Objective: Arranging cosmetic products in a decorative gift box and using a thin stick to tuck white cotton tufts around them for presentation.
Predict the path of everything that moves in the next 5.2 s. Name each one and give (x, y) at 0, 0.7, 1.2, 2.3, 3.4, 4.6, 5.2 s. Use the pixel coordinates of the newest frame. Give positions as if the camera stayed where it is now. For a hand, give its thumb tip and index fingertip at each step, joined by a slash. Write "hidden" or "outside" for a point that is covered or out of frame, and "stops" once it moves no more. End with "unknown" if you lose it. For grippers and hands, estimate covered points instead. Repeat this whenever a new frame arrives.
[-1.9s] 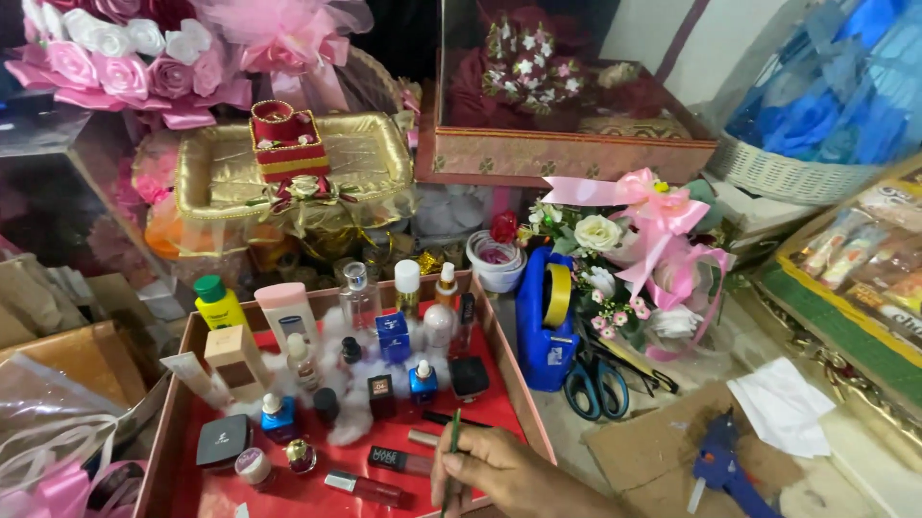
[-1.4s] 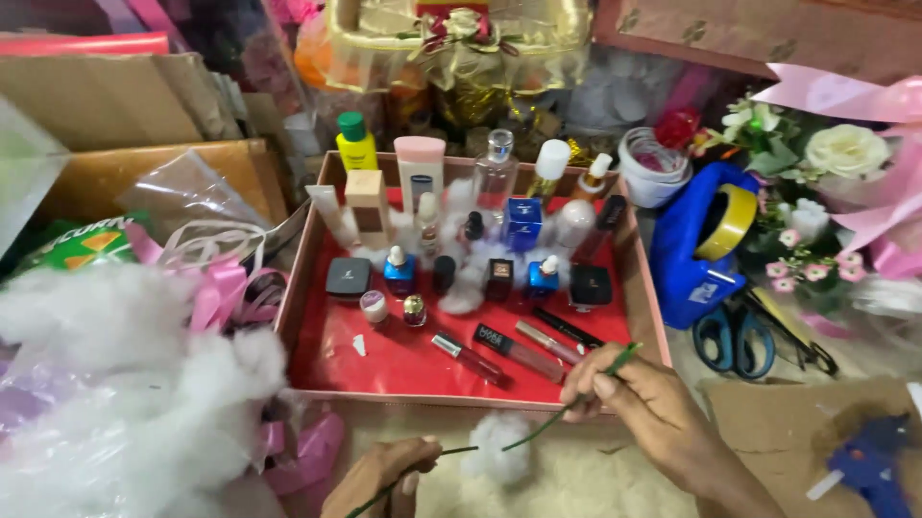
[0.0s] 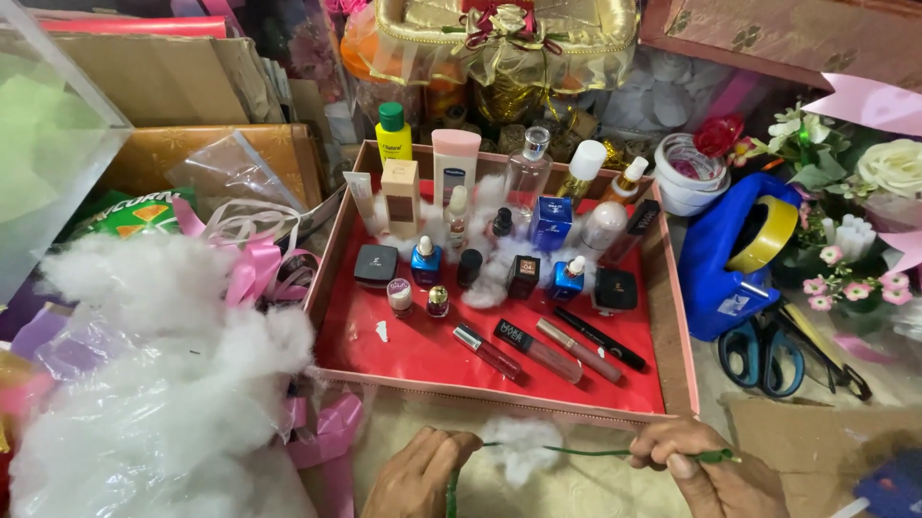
thin green stick: (634, 455) (574, 444) (625, 459) (756, 419) (653, 222) (671, 230) (761, 234)
thin green stick: (457, 468) (474, 458) (465, 456) (430, 439) (528, 362) (609, 284) (614, 284)
white cotton tuft: (520, 446) (516, 444) (523, 445) (467, 449) (605, 332) (646, 284) (642, 275)
small white cotton tuft: hidden hidden hidden (653, 384) (628, 261) (653, 250) (643, 252)
left hand: (484, 492)/(477, 444) (480, 446)/(490, 426) (484, 465)/(480, 423) (443, 485)/(427, 446) (543, 345)/(567, 324) (581, 285)/(622, 261) (580, 283)/(613, 263)
right hand: (676, 446)/(654, 457) (603, 441)/(590, 453) (661, 453)/(642, 465) (878, 445)/(797, 432) (652, 221)/(647, 232) (685, 226)/(669, 226) (772, 232)/(748, 242)

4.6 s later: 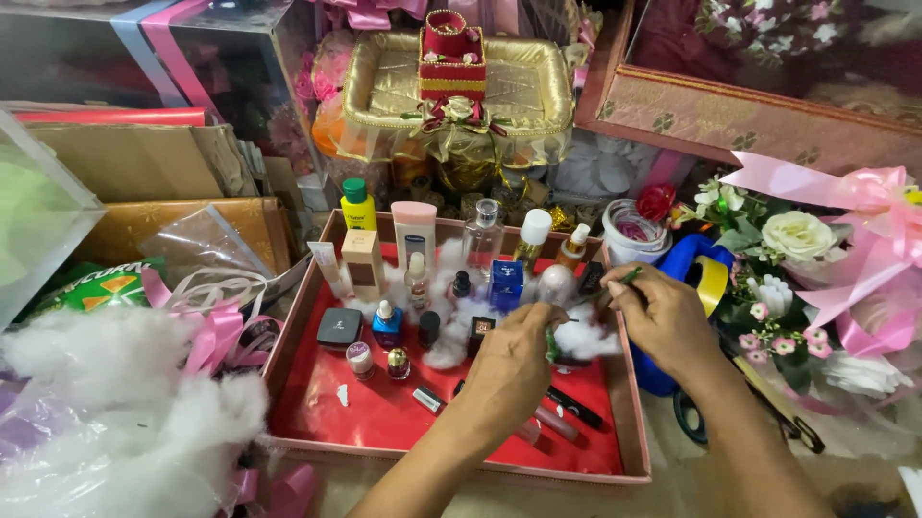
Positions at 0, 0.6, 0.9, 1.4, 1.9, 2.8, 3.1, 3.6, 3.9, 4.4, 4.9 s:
thin green stick: (608, 288) (677, 292) (634, 296) (618, 286) (627, 290) (614, 294) (606, 353) (636, 410) (643, 389) (621, 342) (624, 374)
thin green stick: (550, 340) (559, 339) (562, 350) (550, 377) (545, 374) (549, 385) stops
white cotton tuft: (583, 340) (583, 330) (583, 341) (569, 364) (558, 363) (556, 369) stops
small white cotton tuft: (579, 309) (559, 314) (559, 314) (559, 314) (559, 314) (565, 311) (564, 319) (573, 324) (573, 321) (563, 316) (572, 320)
left hand: (525, 342)/(562, 318) (528, 338)/(558, 319) (528, 362)/(558, 331) (494, 404)/(541, 368) (508, 402)/(535, 372) (514, 425)/(538, 380) (507, 421)/(537, 385) (507, 413)/(535, 386) (520, 430)/(538, 382) stops
right hand: (619, 284)/(607, 284) (685, 291)/(668, 299) (648, 291)/(634, 297) (626, 284)/(613, 288) (638, 289)/(626, 294) (623, 299)/(611, 292) (619, 374)/(601, 355) (668, 445)/(642, 421) (672, 412)/(652, 397) (629, 355)/(617, 341) (640, 394)/(624, 381)

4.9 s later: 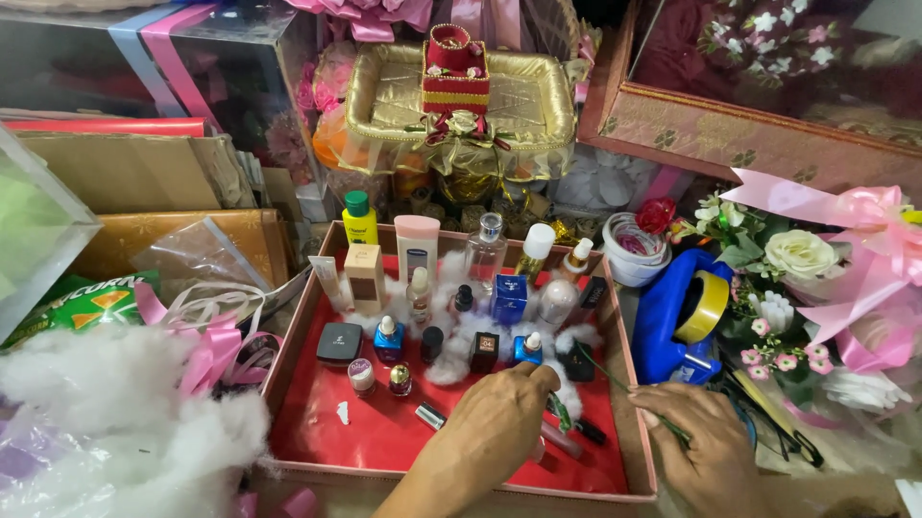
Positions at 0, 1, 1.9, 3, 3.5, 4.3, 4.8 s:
thin green stick: (631, 393) (624, 364) (669, 378) (645, 433) (621, 420) (616, 388) (628, 391)
thin green stick: (556, 406) (556, 406) (554, 407) (562, 396) (561, 405) (570, 394) (572, 391)
white cotton tuft: (565, 393) (565, 392) (564, 396) (579, 390) (579, 397) stops
left hand: (524, 453)/(544, 400) (529, 457)/(546, 399) (528, 455)/(540, 397) (525, 446)/(559, 382) (512, 438)/(546, 404) (563, 420)/(557, 394) (524, 410)/(556, 387)
right hand: (648, 413)/(631, 399) (634, 376)/(622, 363) (689, 386)/(672, 378) (677, 441)/(658, 435) (644, 420)/(629, 428) (628, 379)/(607, 387) (651, 373)/(621, 389)

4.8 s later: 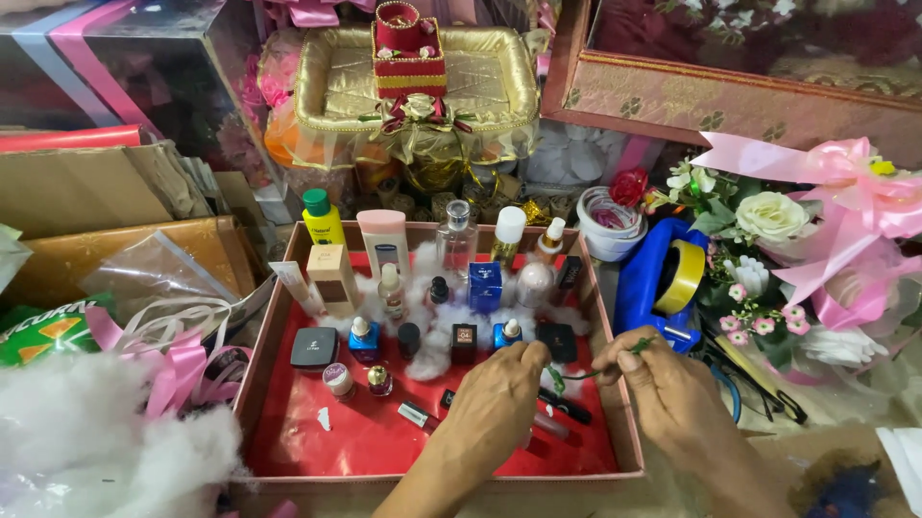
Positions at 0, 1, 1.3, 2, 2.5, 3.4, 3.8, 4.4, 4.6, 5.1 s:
thin green stick: (605, 370) (611, 371) (583, 363) (623, 375) (660, 342) (613, 259) (651, 253) (638, 275) (651, 279) (645, 275)
thin green stick: (552, 374) (554, 371) (552, 369) (551, 368) (546, 365) (582, 348) (589, 337) (579, 336) (579, 336) (584, 345)
white cotton tuft: (563, 380) (559, 387) (556, 379) (550, 380) (544, 371) hidden hidden hidden hidden hidden
white cotton wisp: hidden hidden hidden (590, 407) (583, 354) (589, 300) (586, 294) (580, 299) stops
left hand: (505, 398)/(535, 372) (504, 441)/(526, 383) (509, 443)/(524, 381) (512, 438)/(524, 378) (514, 422)/(520, 379) (554, 345)/(582, 327) (553, 339)/(580, 321) (544, 338)/(568, 318) (546, 339)/(568, 323) (551, 338)/(568, 337)
right hand: (626, 350)/(599, 368) (632, 355)/(608, 369) (587, 354)/(574, 369) (625, 359)/(618, 378) (687, 338)/(668, 335) (628, 248)/(613, 262) (682, 240)/(657, 248) (660, 255)/(641, 270) (676, 259)/(656, 270) (668, 253)/(652, 266)

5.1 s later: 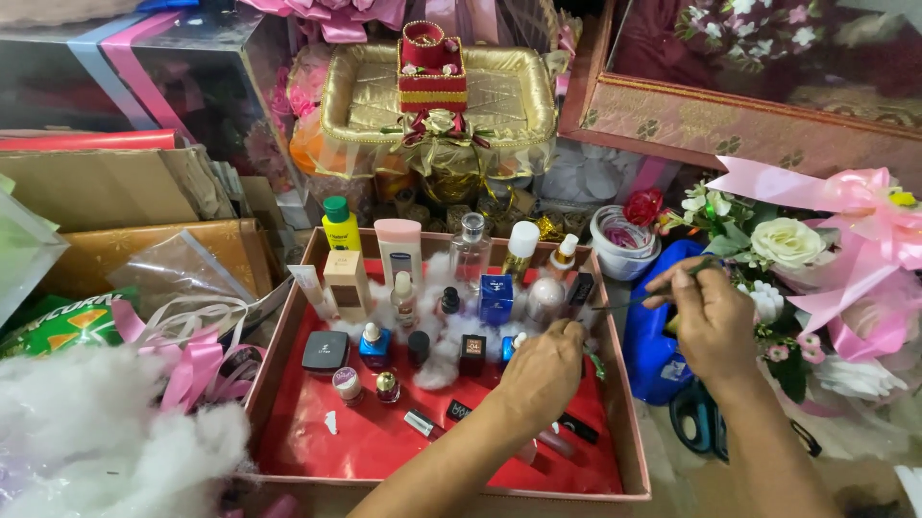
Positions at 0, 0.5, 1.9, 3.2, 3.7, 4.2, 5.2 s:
thin green stick: (655, 292) (635, 272) (623, 290) (623, 328) (682, 342) (667, 352) (679, 343)
thin green stick: (592, 360) (589, 357) (583, 352) (603, 346) (591, 339) (570, 343) (566, 324)
left hand: (559, 351)/(576, 351) (556, 354)/(579, 342) (548, 354)/(576, 334) (583, 330)/(589, 332) (555, 340)/(577, 332) (542, 337)/(563, 329) (529, 335)/(565, 308)
right hand: (680, 272)/(663, 284) (648, 260)/(634, 272) (636, 282)/(623, 290) (631, 331)/(619, 326) (703, 344)/(681, 345) (688, 355)/(668, 351) (702, 345)/(681, 342)

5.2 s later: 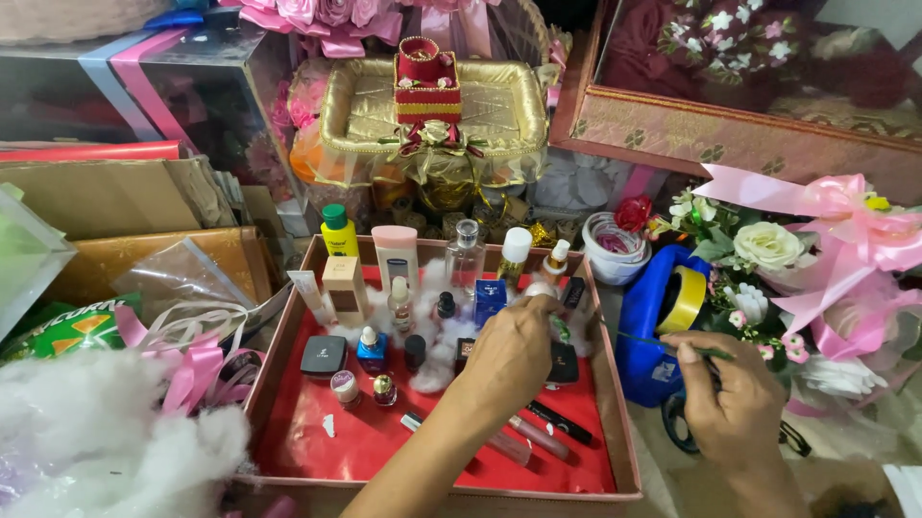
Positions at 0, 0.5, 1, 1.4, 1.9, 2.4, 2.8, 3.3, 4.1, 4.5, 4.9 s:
thin green stick: (666, 344) (629, 329) (606, 322) (673, 327) (649, 334) (637, 325) (422, 400) (296, 410) (261, 464) (280, 424) (393, 312)
thin green stick: (558, 327) (479, 345) (471, 349) (476, 354) (461, 344) (473, 503) outside outside outside outside outside
round white cotton tuft: hidden hidden hidden hidden hidden hidden hidden (188, 463) (194, 398) (203, 312) (291, 231)
left hand: (522, 338)/(557, 312) (459, 341)/(495, 318) (453, 361)/(493, 320) (454, 363)/(500, 324) (450, 356)/(490, 316) (492, 457)/(551, 444) outside outside outside outside outside/(105, 460)
right hand: (687, 345)/(668, 343) (640, 322)/(622, 329) (613, 319)/(604, 327) (692, 317)/(675, 326) (671, 327)/(652, 336) (689, 334)/(648, 322) (464, 378)/(438, 390) (305, 397)/(289, 415) outside/(266, 509) (291, 493)/(272, 467) (392, 329)/(370, 320)

